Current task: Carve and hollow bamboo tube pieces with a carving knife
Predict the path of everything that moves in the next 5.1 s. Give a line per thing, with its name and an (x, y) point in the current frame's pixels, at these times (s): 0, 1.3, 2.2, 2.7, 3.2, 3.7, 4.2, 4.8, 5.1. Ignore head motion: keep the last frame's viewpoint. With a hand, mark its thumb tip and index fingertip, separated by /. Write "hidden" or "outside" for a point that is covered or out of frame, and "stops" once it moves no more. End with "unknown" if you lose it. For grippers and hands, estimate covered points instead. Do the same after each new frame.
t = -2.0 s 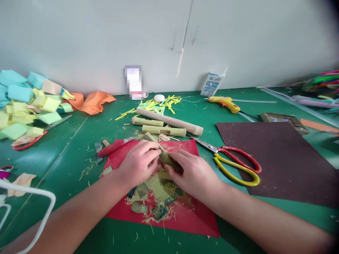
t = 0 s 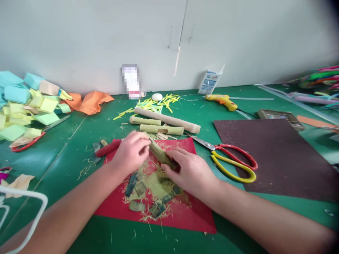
small dark sandpaper piece: (150, 142) (151, 147) (151, 146) (151, 147) (151, 145) (151, 146) (151, 146) (162, 157) (164, 161)
left hand: (149, 147)/(155, 146) (150, 149)/(157, 144) (151, 148)/(156, 139) (151, 148)/(157, 142) (151, 148)/(156, 141) (151, 148)/(156, 142) (151, 148)/(155, 141) (157, 160)/(166, 149) (159, 164)/(170, 153)
right hand: (167, 165)/(169, 163) (167, 165)/(166, 161) (166, 164)/(167, 161) (166, 165)/(167, 161) (166, 165)/(166, 160) (167, 165)/(167, 161) (166, 165)/(167, 162) (166, 162)/(162, 154) (166, 163)/(162, 160)

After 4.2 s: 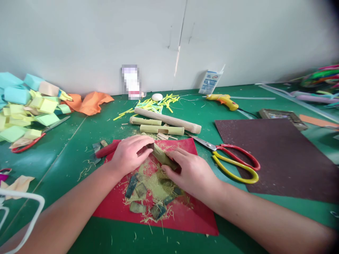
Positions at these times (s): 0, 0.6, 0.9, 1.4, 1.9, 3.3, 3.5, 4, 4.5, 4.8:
small dark sandpaper piece: (150, 146) (161, 158) (163, 161) (167, 157) (169, 163) hidden hidden hidden hidden hidden
left hand: (151, 148)/(155, 142) (157, 161)/(166, 149) (158, 165)/(170, 154) (160, 166)/(168, 153) (162, 171)/(169, 169) (153, 157)/(159, 141) (151, 154)/(158, 141) (154, 160)/(161, 144) (152, 156)/(156, 139) (150, 153)/(152, 137)
right hand: (167, 166)/(167, 163) (166, 163)/(162, 155) (166, 163)/(161, 161) (170, 158)/(166, 159) (169, 160)/(169, 169) (170, 167)/(167, 161) (169, 168)/(165, 156) (169, 168)/(169, 159) (168, 167)/(173, 169) (164, 163)/(171, 165)

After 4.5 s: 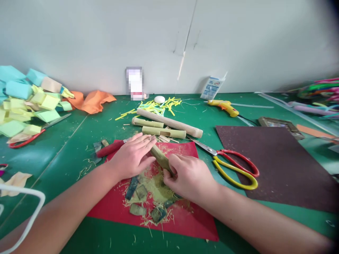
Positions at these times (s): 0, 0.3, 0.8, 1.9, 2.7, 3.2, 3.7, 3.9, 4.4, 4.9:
left hand: (154, 158)/(159, 141) (152, 155)/(155, 139) (154, 154)/(161, 142) (154, 157)/(163, 145) (154, 157)/(163, 144) (153, 156)/(163, 144) (155, 162)/(167, 149) (153, 157)/(163, 145) (151, 153)/(160, 140) (151, 154)/(159, 140)

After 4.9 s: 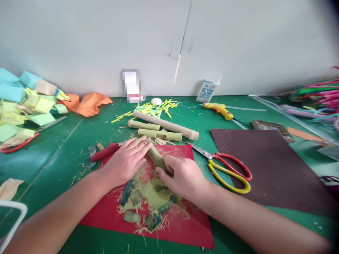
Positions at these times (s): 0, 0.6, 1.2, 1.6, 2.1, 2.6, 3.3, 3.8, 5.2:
left hand: (146, 159)/(154, 144) (150, 164)/(160, 150) (147, 163)/(157, 149) (150, 163)/(160, 150) (150, 161)/(158, 149) (148, 158)/(158, 147) (150, 166)/(162, 155) (150, 165)/(160, 154) (149, 163)/(160, 152)

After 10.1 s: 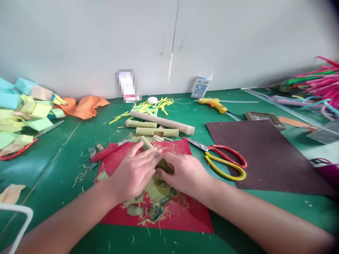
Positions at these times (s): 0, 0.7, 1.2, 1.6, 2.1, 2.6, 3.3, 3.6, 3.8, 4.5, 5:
left hand: (147, 159)/(159, 148) (147, 158)/(158, 147) (147, 158)/(158, 147) (147, 155)/(156, 145) (149, 160)/(160, 150) (146, 150)/(153, 136) (146, 145)/(145, 140) (148, 146)/(147, 142) (149, 146)/(150, 146) (144, 142)/(147, 139) (150, 148)/(153, 147)

